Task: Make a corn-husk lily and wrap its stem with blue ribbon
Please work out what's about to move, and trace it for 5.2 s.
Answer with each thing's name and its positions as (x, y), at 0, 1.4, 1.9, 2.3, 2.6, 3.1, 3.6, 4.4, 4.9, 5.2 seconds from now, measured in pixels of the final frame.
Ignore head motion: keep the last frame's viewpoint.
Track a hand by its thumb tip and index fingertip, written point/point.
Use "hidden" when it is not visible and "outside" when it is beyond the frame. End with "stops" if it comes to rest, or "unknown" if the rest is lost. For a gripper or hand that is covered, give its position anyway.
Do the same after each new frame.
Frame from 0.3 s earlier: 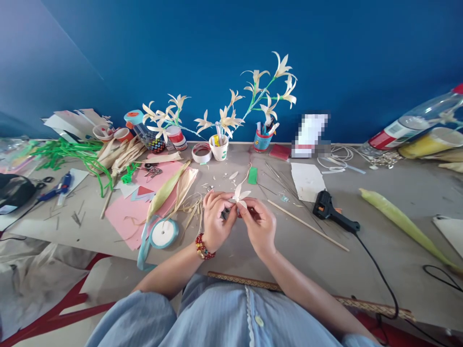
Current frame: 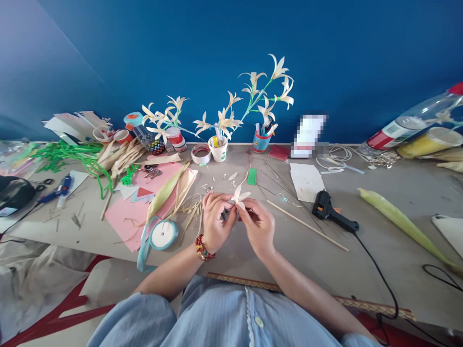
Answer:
white corn-husk lily flower: (239, 198) (241, 209) (241, 206) (239, 202) (239, 199) (232, 195) (234, 198) (235, 201) (239, 207) (242, 214)
left hand: (234, 206)/(234, 212) (236, 213)/(239, 216) (236, 212)/(240, 213) (236, 210)/(237, 215) (236, 208)/(237, 214) (234, 204)/(232, 208) (236, 208)/(234, 211) (237, 209)/(235, 215) (237, 212)/(238, 216) (235, 216)/(239, 216)
right hand: (240, 206)/(237, 207) (244, 217)/(241, 217) (244, 214)/(240, 213) (244, 210)/(240, 209) (242, 209)/(239, 208) (238, 213)/(237, 207) (240, 212)/(238, 218) (242, 215)/(238, 219) stops

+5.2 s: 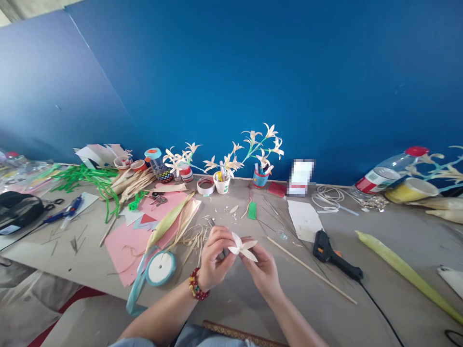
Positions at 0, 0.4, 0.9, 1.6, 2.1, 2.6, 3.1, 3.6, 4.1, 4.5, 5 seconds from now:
white corn-husk lily flower: (242, 249) (243, 248) (242, 249) (241, 248) (240, 248) (229, 237) (220, 221) (227, 224) (241, 232) stops
black hot glue gun: (330, 254) (330, 254) (330, 254) (330, 254) (330, 254) (330, 254) (330, 254) (330, 254) (332, 254) (332, 255) (383, 250)
single corn-husk petal: (234, 209) (234, 209) (234, 209) (234, 209) (234, 209) (234, 209) (234, 209) (248, 233) (258, 239) stops
left hand: (236, 251)/(239, 250) (235, 251)/(238, 251) (235, 251)/(238, 252) (234, 250)/(236, 252) (234, 249)/(236, 253) (225, 238)/(226, 243) (219, 229)/(219, 234) (226, 233)/(225, 239) (237, 241)/(237, 243) stops
right hand: (241, 251)/(237, 251) (245, 252)/(241, 247) (250, 252)/(249, 259) (247, 250)/(245, 257) (250, 247)/(243, 258) (266, 232)/(262, 242) (239, 208)/(234, 206) (253, 227)/(251, 229) (336, 262)/(336, 252) (338, 264)/(338, 255) (355, 252)/(357, 253)

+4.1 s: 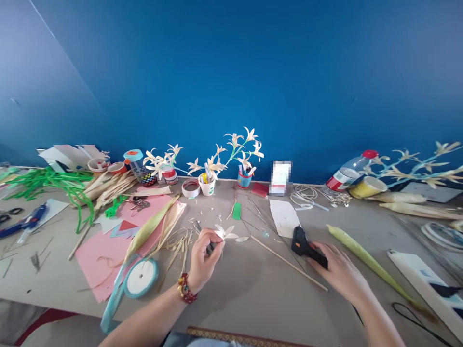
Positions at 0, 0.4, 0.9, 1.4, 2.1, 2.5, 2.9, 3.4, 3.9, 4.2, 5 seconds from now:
black hot glue gun: (307, 248) (307, 248) (344, 240) (243, 262) (243, 262) (244, 263) (243, 263) (243, 264) (243, 264) (243, 264) (272, 249)
right hand: (311, 255)/(311, 245) (312, 257)/(313, 248) (325, 244)/(326, 245) (241, 268)/(242, 265) (240, 269)/(241, 268) (240, 268)/(243, 271) (240, 267)/(243, 272) (240, 267)/(243, 272) (241, 268)/(244, 273) (241, 268)/(244, 273) (272, 257)/(274, 250)

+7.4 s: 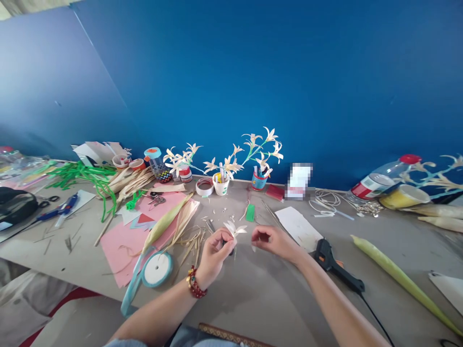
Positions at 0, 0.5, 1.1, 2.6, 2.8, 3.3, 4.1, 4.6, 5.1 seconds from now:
white corn-husk lily flower: (235, 229) (242, 239) stops
single corn-husk petal: (254, 247) (251, 252) (249, 256) (244, 246) (244, 247) (243, 247) (244, 247) (242, 249) (240, 257)
left hand: (235, 240)/(232, 246) (242, 250)/(238, 251) (241, 252)/(238, 254) (241, 249)/(238, 254) stops
right hand: (255, 242)/(255, 244) (263, 255)/(261, 257) (252, 260)/(247, 253) (250, 248)/(247, 247) (250, 248)/(247, 247) (250, 248)/(247, 247) (248, 248)/(248, 245) (247, 251)/(244, 249) (247, 253)/(243, 253)

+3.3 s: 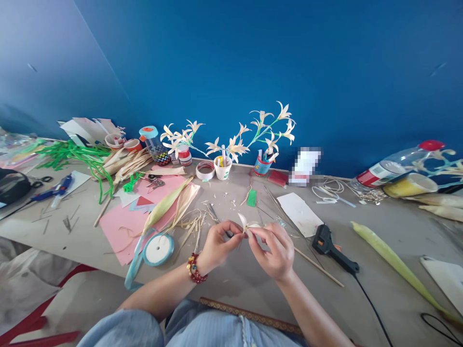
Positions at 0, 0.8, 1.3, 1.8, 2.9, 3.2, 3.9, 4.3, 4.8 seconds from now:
single corn-husk petal: (250, 233) (251, 233) (248, 236) (246, 243) (249, 237) (249, 237) (252, 234) (254, 237) (254, 238)
right hand: (253, 233)/(250, 232) (251, 233)/(251, 230) (250, 235)/(247, 234) (249, 238)/(246, 237) (250, 235)/(250, 239) (250, 235)/(250, 238) (250, 235)/(250, 238) (250, 237)/(253, 244) (256, 239)/(261, 243)

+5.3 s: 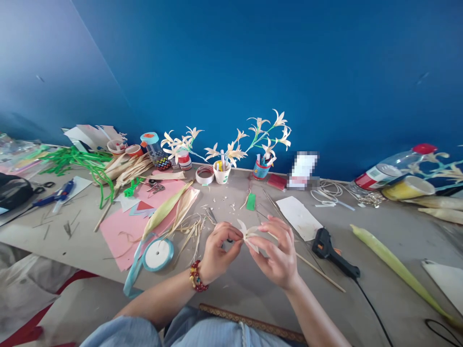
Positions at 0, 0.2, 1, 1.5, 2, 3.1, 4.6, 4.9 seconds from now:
right hand: (254, 241)/(249, 240) (252, 240)/(248, 241) (250, 240)/(255, 233) (246, 244)/(248, 232) (244, 241)/(249, 243) (244, 244)/(248, 250) (247, 242)/(247, 246) (246, 247)/(248, 244)

